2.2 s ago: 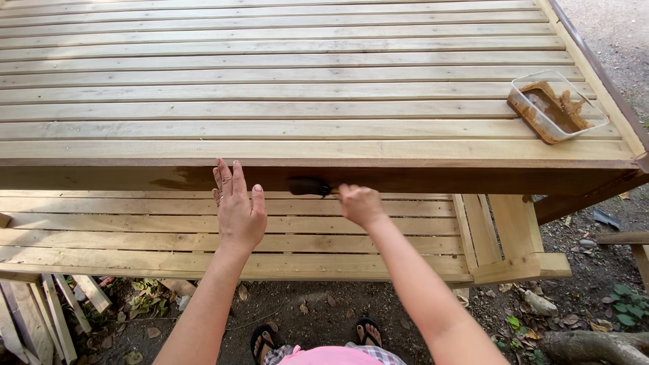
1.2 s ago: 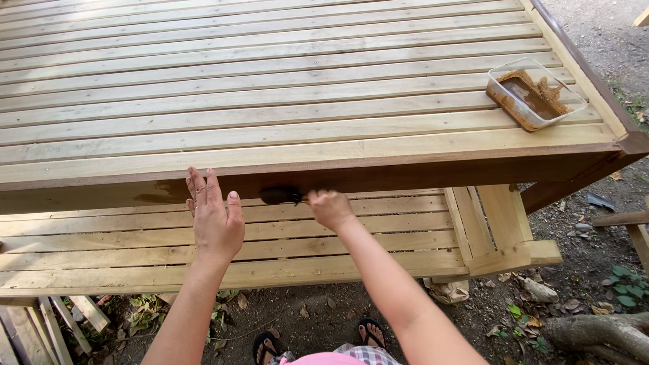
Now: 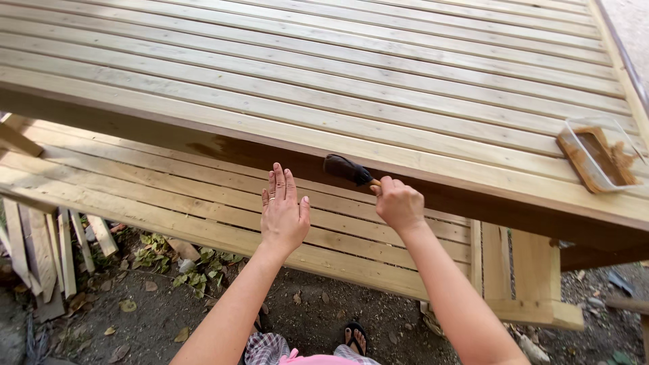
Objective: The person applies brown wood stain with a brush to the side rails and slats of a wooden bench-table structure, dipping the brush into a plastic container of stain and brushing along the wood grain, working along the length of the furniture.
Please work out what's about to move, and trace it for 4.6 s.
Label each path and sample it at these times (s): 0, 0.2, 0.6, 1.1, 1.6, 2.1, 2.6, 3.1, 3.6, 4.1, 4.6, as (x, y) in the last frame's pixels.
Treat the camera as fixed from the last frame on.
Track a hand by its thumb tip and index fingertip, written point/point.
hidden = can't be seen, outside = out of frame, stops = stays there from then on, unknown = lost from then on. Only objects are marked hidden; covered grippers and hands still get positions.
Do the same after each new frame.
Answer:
black cloth-wrapped brush with wooden handle: (355, 173) (262, 148) (160, 128) (294, 167) (200, 147) (264, 162) (259, 178) (263, 170) (269, 170) (144, 149) (164, 151)
left hand: (303, 198)/(282, 169) (231, 193)/(201, 171) (152, 188)/(121, 171) (194, 173)/(173, 159) (161, 181)/(137, 171) (186, 163)/(167, 150) (151, 162)/(142, 140) (139, 124)/(136, 99) (141, 105)/(146, 79) (109, 107)/(128, 83) (121, 109)/(140, 85)
right hand: (374, 185)/(384, 188) (278, 160)/(291, 162) (185, 139)/(189, 138) (303, 184)/(313, 186) (226, 160)/(230, 154) (279, 185)/(286, 180) (248, 185)/(235, 192) (250, 164)/(237, 166) (253, 167)/(242, 169) (121, 148)/(127, 151) (141, 150)/(137, 151)

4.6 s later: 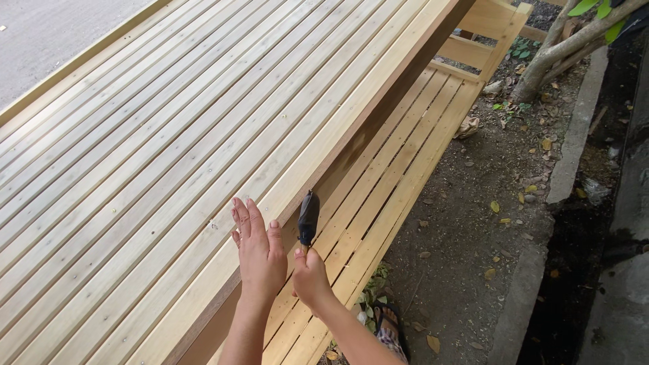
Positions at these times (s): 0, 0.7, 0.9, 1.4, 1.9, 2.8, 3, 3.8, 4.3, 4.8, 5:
black cloth-wrapped brush with wooden handle: (307, 226) (346, 177) (365, 156) (347, 176) (342, 186) (352, 168) (358, 164) (364, 162) (362, 166) (354, 181) (358, 175)
left hand: (274, 221)/(248, 199) (318, 205)/(295, 179) (319, 207)/(294, 182) (321, 208)/(296, 183) (321, 204)/(297, 179) (308, 217)/(284, 191) (311, 215)/(288, 190) (321, 212)/(296, 185) (317, 212)/(292, 187) stops
right hand: (296, 249)/(290, 260) (343, 190)/(339, 203) (354, 173)/(353, 188) (337, 189)/(339, 202) (336, 199)/(343, 205) (343, 175)/(339, 195) (348, 176)/(348, 194) (354, 174)/(352, 192) (353, 178)/(350, 193) (348, 191)/(346, 209) (351, 187)/(349, 203)

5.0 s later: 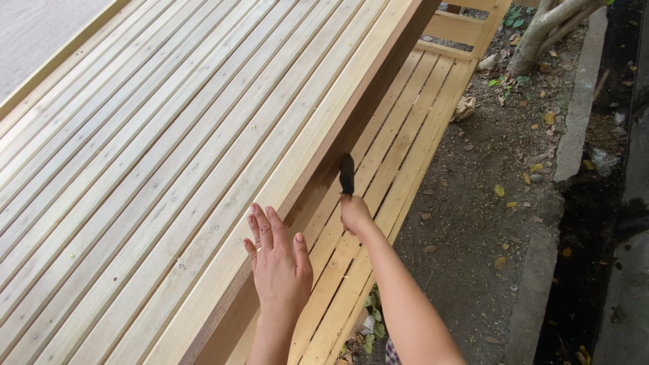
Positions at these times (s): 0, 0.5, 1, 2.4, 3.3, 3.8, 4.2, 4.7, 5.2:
black cloth-wrapped brush with wooden handle: (347, 180) (333, 208) (331, 213) (283, 281) (317, 225) (307, 241) (311, 236) (327, 204) (275, 320)
left hand: (297, 234)/(266, 207) (287, 241)/(255, 214) (291, 242)/(261, 214) (255, 269)/(222, 244) (249, 276)/(214, 249) (240, 296)/(205, 268) (213, 315)/(174, 290) (204, 323)/(164, 299) (212, 298)/(171, 275)
right hand: (341, 194)/(340, 212) (327, 219)/(325, 238) (330, 223)/(329, 243) (279, 301)/(271, 316) (306, 244)/(310, 260) (297, 254)/(303, 265) (307, 260)/(316, 266) (332, 229)/(337, 222) (295, 334)/(302, 320)

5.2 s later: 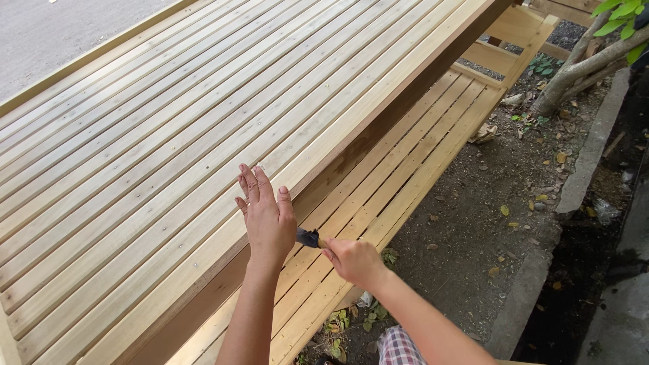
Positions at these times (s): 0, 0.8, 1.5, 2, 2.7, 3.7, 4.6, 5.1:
black cloth-wrapped brush with wooden handle: (309, 238) (375, 150) (445, 112) (497, 45) outside outside (372, 58) (308, 126)
clear plastic stain container: hidden hidden outside outside outside outside (390, 48) (328, 113)
left hand: (283, 189)/(255, 168) (317, 185)/(286, 175) (387, 121)/(367, 98) (459, 56)/(442, 29) outside outside/(440, 7) (397, 92)/(376, 97) (363, 178)/(340, 198)
right hand: (324, 250)/(329, 245) (379, 170)/(379, 174) (456, 129)/(456, 129) (512, 58)/(507, 65) outside/(528, 1) outside (386, 54)/(376, 54) (322, 117)/(312, 115)

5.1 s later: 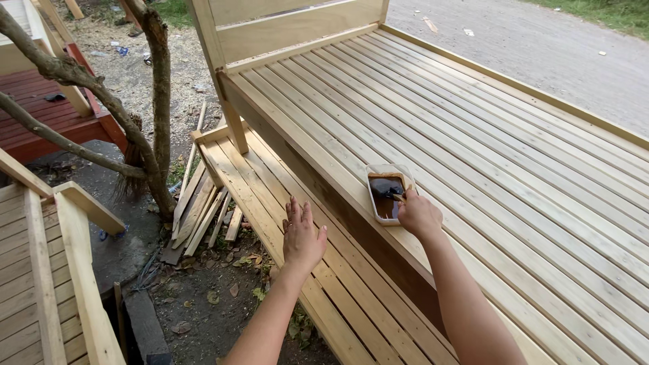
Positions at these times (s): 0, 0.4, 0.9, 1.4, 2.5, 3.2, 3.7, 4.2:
black cloth-wrapped brush with wooden handle: (389, 191) (330, 146) (289, 116) (298, 100) (332, 189) (365, 218) (308, 159) (335, 182)
clear plastic stain container: (390, 196) (327, 145) (287, 116) (284, 106) stops
left hand: (324, 226)/(304, 199) (284, 192)/(263, 170) (264, 166)/(242, 148) (268, 161)/(248, 145) (268, 187)/(254, 169) (283, 204)/(271, 185) (286, 200)/(275, 181) (280, 204)/(269, 189)
right hand: (400, 203)/(406, 199) (337, 154)/(344, 152) (299, 121)/(304, 120) (313, 110)/(311, 107) (346, 207)/(335, 195) (378, 226)/(370, 221) (322, 165)/(321, 161) (350, 178)/(353, 184)

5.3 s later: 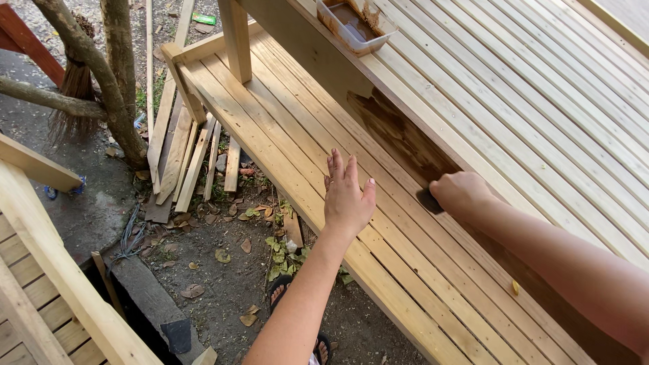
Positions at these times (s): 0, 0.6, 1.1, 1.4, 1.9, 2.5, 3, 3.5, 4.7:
black cloth-wrapped brush with wooden handle: (432, 199) (431, 190) (431, 173) (489, 253) (424, 198) (422, 218) (411, 201) (424, 216) (424, 218)
left hand: (372, 180)/(349, 153) (370, 181)/(348, 156) (375, 183)/(354, 156) (377, 191)/(357, 164) (379, 206)/(360, 181) (380, 223)/(362, 200) (386, 225)/(368, 201) (393, 226)/(375, 201) (400, 233)/(382, 206)
right hand: (443, 195)/(442, 192) (448, 190)/(450, 188) (457, 181)/(455, 181) (503, 269)/(516, 269) (432, 215)/(438, 225) (432, 240)/(440, 241) (419, 223)/(426, 216) (431, 238)/(438, 233) (436, 238)/(440, 232)

